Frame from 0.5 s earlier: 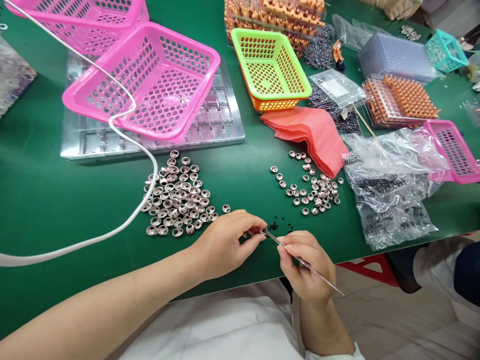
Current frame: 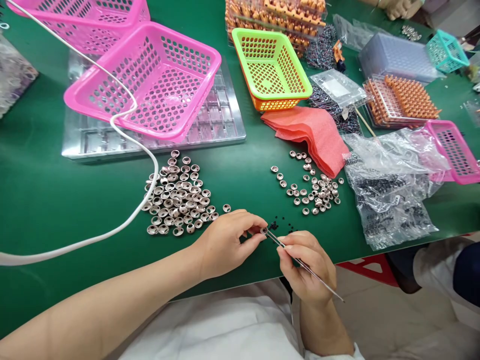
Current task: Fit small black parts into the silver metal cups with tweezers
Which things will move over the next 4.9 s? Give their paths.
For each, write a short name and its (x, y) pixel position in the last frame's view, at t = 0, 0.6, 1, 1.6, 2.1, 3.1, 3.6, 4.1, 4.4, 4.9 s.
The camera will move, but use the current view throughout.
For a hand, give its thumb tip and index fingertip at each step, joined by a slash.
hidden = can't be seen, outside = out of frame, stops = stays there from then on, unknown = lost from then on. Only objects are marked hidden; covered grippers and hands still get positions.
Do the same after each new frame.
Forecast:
metal tweezers: (304, 265) (309, 284) (293, 283) (295, 296) (293, 298) (294, 293) (292, 293) (351, 284) (357, 259) (348, 247)
silver metal cup: (264, 230) (269, 241) (272, 253) (275, 263) (274, 263) (274, 259) (273, 261) (274, 256) (269, 245) (211, 213)
left hand: (261, 234)/(266, 231) (268, 243)/(273, 240) (272, 255)/(278, 255) (275, 264)/(282, 266) (274, 264)/(281, 267) (275, 263)/(282, 263) (274, 264)/(281, 266) (275, 262)/(279, 259) (265, 248)/(269, 246) (212, 214)/(213, 208)
right hand: (281, 252)/(285, 251) (290, 254)/(284, 247) (279, 264)/(270, 258) (286, 279)/(272, 271) (285, 278)/(271, 274) (286, 277)/(272, 268) (286, 276)/(272, 274) (312, 263)/(310, 258) (361, 252)/(331, 240) (360, 246)/(332, 234)

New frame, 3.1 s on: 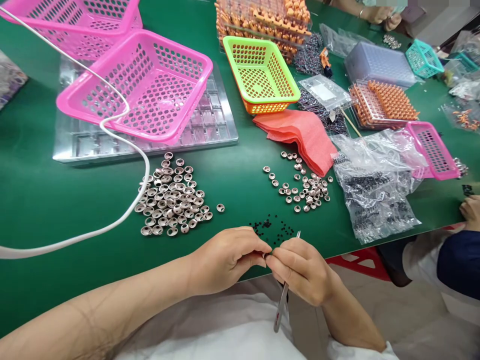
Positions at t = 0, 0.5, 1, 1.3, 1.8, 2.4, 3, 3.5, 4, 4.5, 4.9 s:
metal tweezers: (286, 285) (284, 285) (336, 272) (343, 250) (336, 240) (332, 236) (327, 234) (313, 235) stops
silver metal cup: (267, 255) (266, 257) (267, 252) (261, 241) (205, 213) (204, 215) hidden hidden hidden hidden hidden
silver metal cup: (266, 169) (266, 169) (266, 169) (266, 169) (266, 169) (265, 169) (252, 226) stops
left hand: (267, 258)/(273, 257) (266, 259)/(273, 260) (267, 257)/(271, 254) (258, 244)/(262, 242) (206, 214)/(207, 208) (265, 172)/(265, 169) (250, 227)/(255, 225) (246, 228)/(253, 227) stops
right hand: (278, 271)/(265, 263) (278, 270)/(265, 268) (301, 256)/(299, 250) (346, 244)/(320, 234) (347, 238)/(321, 228) (319, 231)/(318, 228) (312, 231)/(314, 227) (296, 233)/(297, 224) (297, 226)/(298, 222) (293, 229)/(293, 225) (294, 227)/(294, 223)

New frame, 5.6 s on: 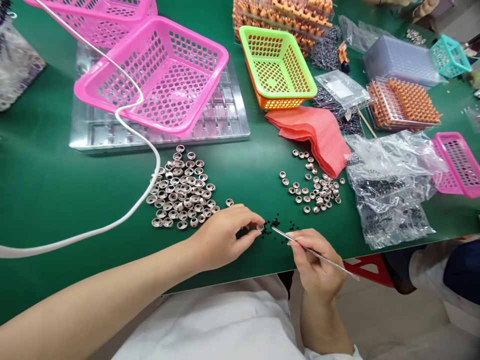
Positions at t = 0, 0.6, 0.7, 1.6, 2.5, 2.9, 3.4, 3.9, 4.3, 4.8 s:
metal tweezers: (315, 254) (330, 255) (328, 255) (302, 261) (298, 262) (298, 264) (329, 281) (291, 276) (289, 285) (288, 291)
silver metal cup: (260, 227) (259, 230) (260, 233) (260, 231) (259, 232) (260, 231) (263, 233) (267, 250) (267, 255) (268, 259)
left hand: (257, 229)/(263, 227) (264, 232)/(261, 229) (264, 238)/(262, 234) (257, 234)/(262, 232) (258, 234)/(263, 233) (257, 235)/(263, 232) (260, 236)/(266, 233) (266, 251)/(272, 252) (268, 255)/(273, 259) (268, 259)/(276, 263)
right hand: (293, 244)/(297, 243) (308, 242)/(315, 245) (306, 242)/(313, 244) (280, 250)/(281, 248) (278, 251)/(277, 247) (278, 252)/(278, 249) (308, 260)/(297, 249) (276, 260)/(267, 255) (279, 271)/(266, 264) (282, 276)/(266, 269)

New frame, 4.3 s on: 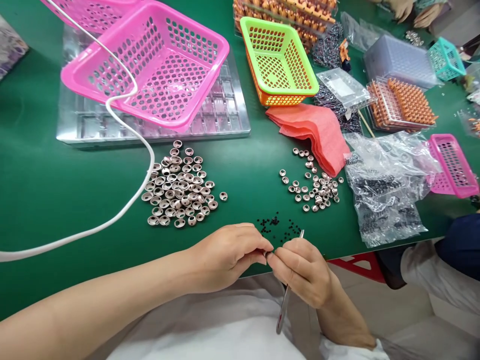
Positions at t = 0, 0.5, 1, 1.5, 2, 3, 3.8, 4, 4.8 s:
metal tweezers: (289, 284) (288, 290) (287, 288) (299, 288) (298, 285) (356, 256) (342, 245) (334, 240) (313, 231)
silver metal cup: (283, 173) (283, 173) (283, 173) (283, 173) (283, 173) (283, 173) (268, 190) (264, 221) (260, 219)
left hand: (269, 254)/(273, 258) (269, 258)/(276, 262) (268, 257)/(275, 260) (270, 257)/(275, 256) (271, 258)/(276, 256) (267, 180)/(272, 171) (268, 195)/(270, 192) (262, 223)/(266, 220) (259, 223)/(262, 219)
right hand: (278, 269)/(266, 262) (282, 274)/(266, 268) (276, 270)/(265, 264) (279, 265)/(275, 262) (280, 264)/(275, 262) (365, 259)/(338, 233) (325, 238)/(327, 232) (318, 237)/(321, 232) (297, 225)/(298, 220)

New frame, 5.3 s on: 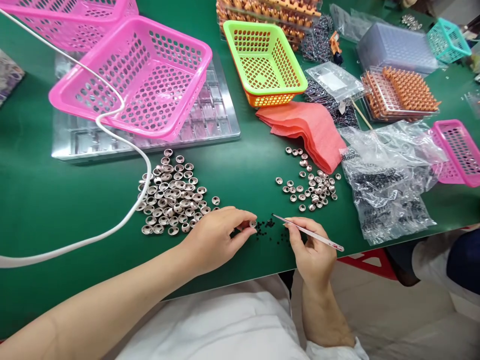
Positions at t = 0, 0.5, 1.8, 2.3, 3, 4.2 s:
metal tweezers: (308, 233) (312, 240) (291, 260) (288, 265) (289, 265) (284, 283)
silver metal cup: (253, 223) (254, 223) (254, 227) (254, 227) (254, 226) (263, 255)
left hand: (253, 227)/(255, 223) (250, 226)/(256, 223) (253, 230)/(257, 227) (252, 230)/(257, 227) (253, 231)/(256, 227) (263, 256)/(272, 256)
right hand: (290, 228)/(291, 222) (293, 234)/(294, 229) (274, 249)/(271, 245) (272, 252)/(266, 247) (273, 253)/(270, 249) (277, 271)/(262, 263)

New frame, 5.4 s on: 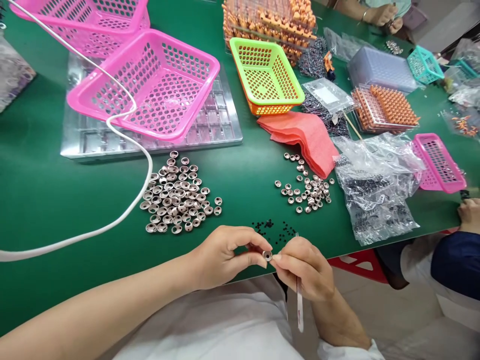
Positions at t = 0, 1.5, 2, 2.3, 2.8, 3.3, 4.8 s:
metal tweezers: (299, 285) (347, 250) (332, 237) (326, 244) (322, 246) (321, 246) (303, 265)
silver metal cup: (277, 184) (277, 184) (272, 185) (262, 228) (257, 225) (258, 227) (261, 235)
left hand: (269, 259)/(272, 256) (269, 189)/(276, 177) (272, 189)/(273, 188) (259, 230)/(263, 228) (254, 228)/(260, 226) (255, 229)/(259, 227) (259, 239)/(264, 237)
right hand: (279, 263)/(275, 261) (347, 247)/(327, 232) (329, 235)/(317, 228) (311, 240)/(310, 234) (306, 241)/(307, 234) (306, 239)/(307, 234) (282, 257)/(285, 252)

